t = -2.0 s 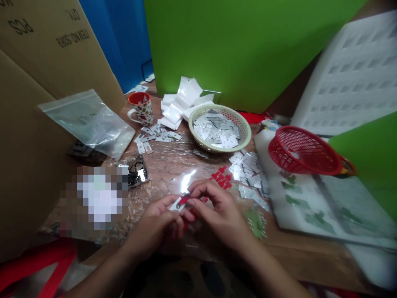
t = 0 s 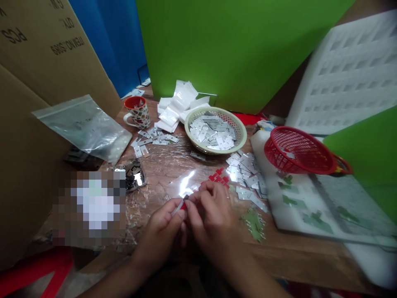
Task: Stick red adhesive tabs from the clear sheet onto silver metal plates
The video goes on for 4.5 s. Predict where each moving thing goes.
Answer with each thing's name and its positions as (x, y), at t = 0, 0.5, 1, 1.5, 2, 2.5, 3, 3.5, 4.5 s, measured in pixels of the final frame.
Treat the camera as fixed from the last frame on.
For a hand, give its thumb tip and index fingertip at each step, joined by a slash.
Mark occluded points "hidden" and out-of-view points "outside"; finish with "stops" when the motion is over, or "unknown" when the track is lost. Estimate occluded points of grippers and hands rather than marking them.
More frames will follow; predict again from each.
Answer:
clear sheet of red tabs: (194, 197) (194, 197) (194, 197) (194, 197) (194, 197) (194, 197) (194, 197) (198, 209) (217, 206)
silver metal plate: (179, 206) (182, 208) (183, 208) (185, 207) (189, 215) (294, 143) (297, 156) stops
silver metal plate: hidden hidden hidden hidden hidden hidden hidden (190, 177) (194, 192)
red adhesive tab: (184, 206) (187, 207) (188, 207) (189, 205) (193, 214) (313, 154) hidden hidden hidden
left hand: (187, 207)/(191, 205) (190, 209)/(193, 201) (191, 209)/(193, 202) (188, 209)/(192, 213) (193, 217)/(198, 222) (180, 157)/(181, 157) (179, 143)/(180, 139) (187, 170)/(181, 170) (191, 186)/(185, 185)
right hand: (194, 202)/(191, 206) (197, 199)/(194, 201) (197, 198)/(194, 201) (203, 204)/(189, 198) (191, 202)/(194, 210) (310, 155)/(299, 157) (230, 198)/(225, 191) (220, 204)/(213, 199) (259, 218)/(259, 230)

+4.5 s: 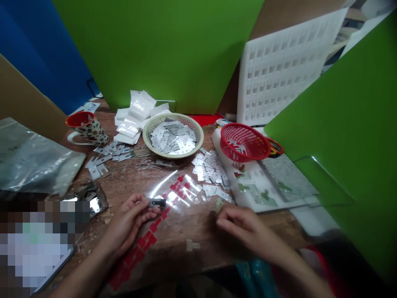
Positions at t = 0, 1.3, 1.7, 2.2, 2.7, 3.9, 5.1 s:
clear sheet of red tabs: (156, 225) (156, 225) (156, 225) (156, 225) (155, 218) (154, 222) (148, 219)
silver metal plate: (158, 203) (168, 174) (174, 222) (177, 234) (165, 190) (164, 190) (171, 200)
red adhesive tab: hidden hidden hidden hidden hidden (180, 179) (174, 203)
left hand: (153, 198)/(147, 198) (161, 176)/(156, 177) (177, 221)/(169, 227) (178, 230)/(172, 243) (169, 183)/(166, 189) (169, 184)/(166, 190) (177, 199)/(179, 196)
right hand: (215, 212)/(217, 223) (234, 232)/(237, 239) (180, 211)/(180, 220) (180, 244)/(169, 234) (184, 186)/(182, 184) (183, 186)/(181, 180) (179, 195)/(180, 195)

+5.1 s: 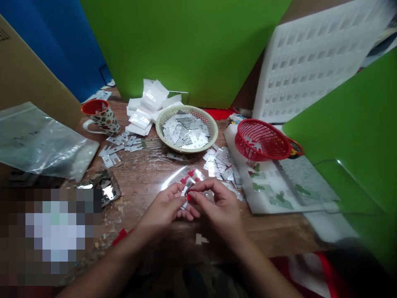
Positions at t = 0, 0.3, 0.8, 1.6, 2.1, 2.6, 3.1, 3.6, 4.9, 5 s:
silver metal plate: (187, 195) (187, 199) (189, 199) (191, 199) (191, 202) (193, 209) (194, 206) (257, 146) hidden hidden
left hand: (192, 194)/(193, 191) (194, 200)/(197, 195) (195, 201)/(198, 196) (199, 197)/(200, 199) (199, 197)/(201, 198) (197, 204)/(201, 208) (204, 208)/(200, 214) (146, 143)/(144, 139) (193, 183)/(194, 182) (193, 183)/(194, 181)
right hand: (195, 190)/(196, 191) (195, 194)/(195, 194) (196, 195)/(195, 195) (200, 189)/(197, 188) (200, 189)/(196, 185) (195, 187)/(199, 199) (197, 198)/(203, 204) (249, 161)/(243, 156) (203, 187)/(202, 186) (202, 187)/(202, 185)

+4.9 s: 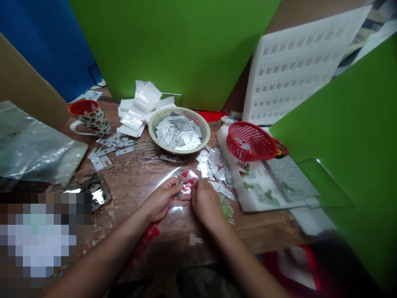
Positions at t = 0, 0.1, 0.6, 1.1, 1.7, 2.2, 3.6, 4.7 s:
silver metal plate: (179, 180) (179, 180) (179, 180) (179, 180) (180, 180) (180, 181) (176, 196) (174, 197)
red adhesive tab: hidden hidden hidden hidden (192, 187) (194, 192) (194, 198) (190, 203)
left hand: (186, 184)/(187, 183) (186, 184)/(187, 182) (186, 184)/(188, 182) (186, 184)/(188, 183) (186, 184)/(188, 181) (187, 184)/(190, 180) (181, 196)/(187, 191) (179, 196)/(180, 194)
right hand: (196, 188)/(195, 186) (195, 187)/(195, 186) (195, 189)/(193, 188) (195, 187)/(195, 185) (195, 190)/(194, 191) (203, 188)/(202, 191) (197, 188)/(196, 191) (201, 206)/(196, 203)

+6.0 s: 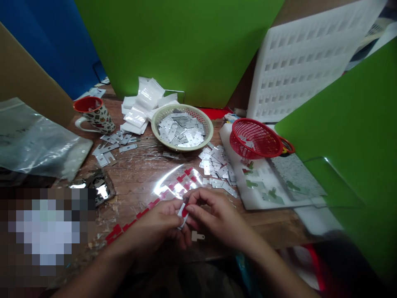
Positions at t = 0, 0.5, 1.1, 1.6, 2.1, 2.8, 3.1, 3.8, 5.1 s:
clear sheet of red tabs: (161, 209) (161, 209) (161, 209) (161, 209) (161, 209) (161, 209) (161, 209) (161, 209) (167, 195)
silver metal plate: (183, 214) (183, 216) (183, 217) (184, 216) (183, 212) (185, 206) (219, 155) (255, 148) (255, 148)
silver metal plate: hidden hidden hidden hidden hidden hidden hidden (140, 145) (152, 215)
red adhesive tab: (185, 212) (185, 211) (186, 209) (186, 208) (185, 203) (216, 172) (229, 158) hidden hidden
left hand: (193, 221)/(196, 216) (192, 222)/(197, 215) (194, 213)/(196, 219) (193, 210)/(197, 214) (192, 207)/(196, 212) (195, 212)/(195, 223) (159, 164)/(161, 166) (138, 151)/(140, 145) (155, 220)/(152, 207)
right hand: (189, 205)/(191, 211) (190, 204)/(191, 210) (192, 201)/(191, 205) (194, 202)/(190, 204) (193, 205)/(186, 197) (184, 200)/(188, 210) (236, 159)/(231, 162) (202, 188)/(197, 189) (166, 143)/(165, 149)

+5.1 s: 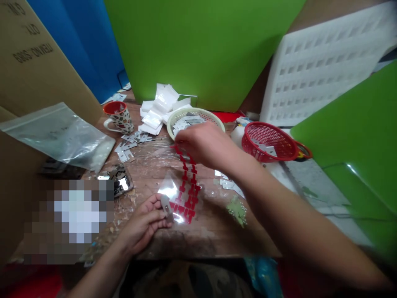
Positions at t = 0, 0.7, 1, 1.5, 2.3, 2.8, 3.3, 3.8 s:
clear sheet of red tabs: (184, 186) (173, 185) (173, 188) (173, 190) (173, 190) (173, 190) (173, 190) (173, 194)
silver metal plate: (166, 207) (170, 193) (168, 186) (168, 184) (166, 187) (162, 184) stops
left hand: (169, 212)/(166, 200) (173, 196)/(172, 195) (169, 190)/(170, 190) (172, 189)/(169, 190) (175, 189)/(170, 187) (174, 185)/(169, 183) (173, 185)/(170, 182) (174, 184)/(172, 182)
right hand: (182, 142)/(180, 148) (196, 201)/(192, 194) (191, 202)/(190, 204) (186, 201)/(184, 199) (189, 189)/(188, 190) (187, 189)/(186, 190) (188, 194)/(184, 192) (191, 196)/(185, 196)

